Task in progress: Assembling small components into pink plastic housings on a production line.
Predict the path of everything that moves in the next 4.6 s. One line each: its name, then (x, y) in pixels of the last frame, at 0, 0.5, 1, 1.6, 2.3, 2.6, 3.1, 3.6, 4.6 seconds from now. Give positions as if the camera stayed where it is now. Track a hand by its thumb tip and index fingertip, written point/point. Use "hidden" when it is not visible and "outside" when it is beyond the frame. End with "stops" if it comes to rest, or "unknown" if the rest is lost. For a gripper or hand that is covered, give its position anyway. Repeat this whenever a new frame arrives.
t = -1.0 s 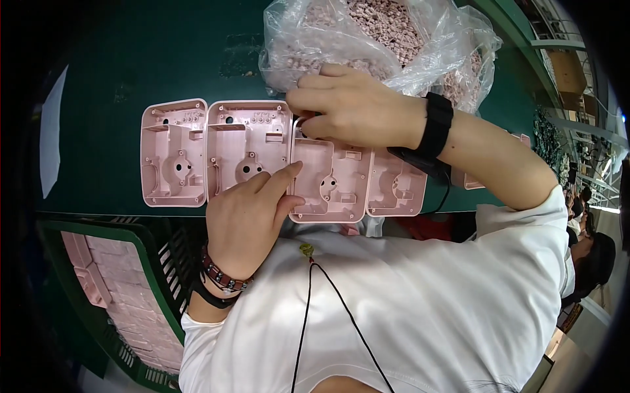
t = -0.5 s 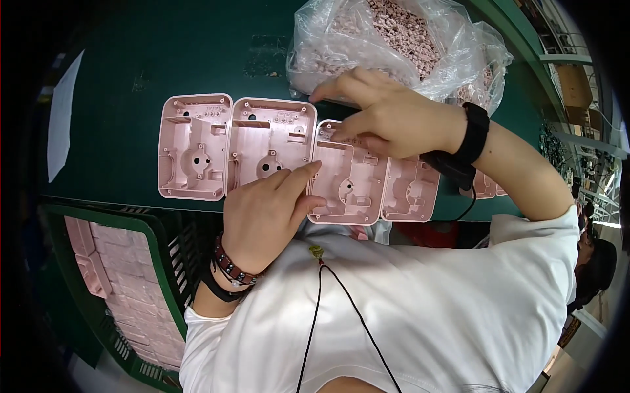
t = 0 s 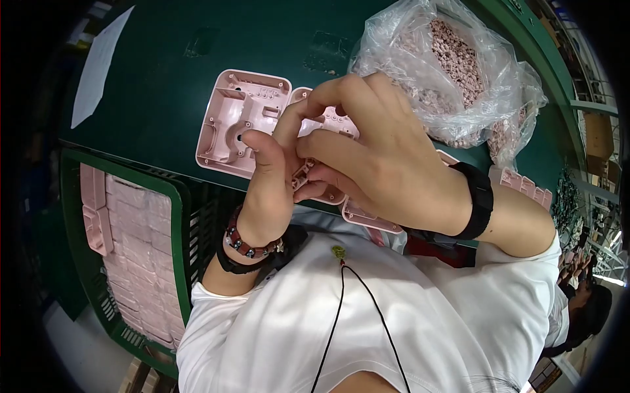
small pink button insert: (301, 173) (296, 184) (307, 137) (301, 96) (308, 94) (310, 94) stops
small pink button insert: hidden hidden hidden hidden (242, 163) (258, 161) (312, 192) (284, 143) (241, 103)
left hand: (239, 123)/(328, 101) (231, 120)/(334, 117) (299, 139)/(308, 124) (288, 148)/(274, 127) (195, 111)/(270, 101) (186, 108)/(290, 90) (321, 225)/(333, 188) (283, 172)/(267, 148) (245, 153)/(231, 137)
right hand: (321, 181)/(316, 156) (333, 179)/(319, 163) (326, 147)/(313, 135) (312, 101)/(309, 98) (288, 166)/(272, 150) (279, 174)/(280, 157) (337, 210)/(338, 204) (334, 133)/(334, 109) (252, 108)/(246, 98)

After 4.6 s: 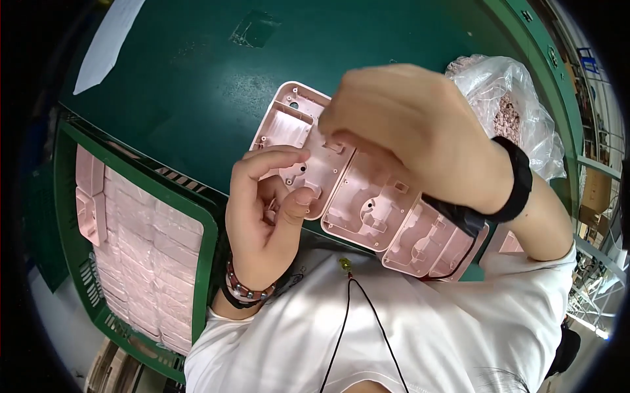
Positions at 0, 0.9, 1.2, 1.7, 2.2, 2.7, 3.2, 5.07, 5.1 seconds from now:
pink plastic housing: (300, 147) (300, 147) (300, 147) (300, 147) (270, 101) (327, 136) (334, 141) (351, 126) (354, 130)
pink plastic housing: (369, 201) (369, 201) (369, 201) (369, 201) (372, 154) (408, 179) (397, 180) (382, 157) (382, 157)
pink plastic housing: (421, 239) (421, 239) (421, 239) (421, 239) (420, 202) (440, 214) (431, 211) (415, 187) (415, 187)
pink plastic housing: (461, 251) (461, 251) (461, 251) (461, 251) (459, 223) (473, 222) (469, 227) (460, 206) (460, 206)
pink plastic housing: (523, 243) (523, 243) (523, 243) (523, 243) (523, 243) (523, 243) (523, 243) (530, 215) (532, 212)
pink plastic housing: (531, 249) (531, 249) (531, 249) (531, 249) (531, 249) (531, 249) (531, 249) (542, 223) (543, 221)
pink plastic housing: (540, 250) (540, 250) (540, 250) (540, 250) (540, 250) (540, 250) (540, 250) (551, 233) (551, 232)
small pink button insert: (330, 138) (299, 91) (303, 92) (394, 100) (301, 57) (370, 95) (380, 100) hidden hidden
left hand: (314, 193)/(297, 167) (312, 191)/(297, 159) (290, 202)/(277, 171) (293, 137)/(322, 104) (263, 87)/(229, 84) (342, 117)/(294, 111) (349, 125)/(306, 108) (368, 111)/(323, 101) (372, 113)/(328, 102)
right hand: (336, 144)/(336, 132) (331, 98)/(322, 97) (331, 105)/(324, 102) (503, 233)/(508, 215) (446, 265)/(454, 248) (462, 266)/(470, 254) (447, 265)/(464, 251) (530, 222)/(547, 216) (533, 218)/(549, 213)

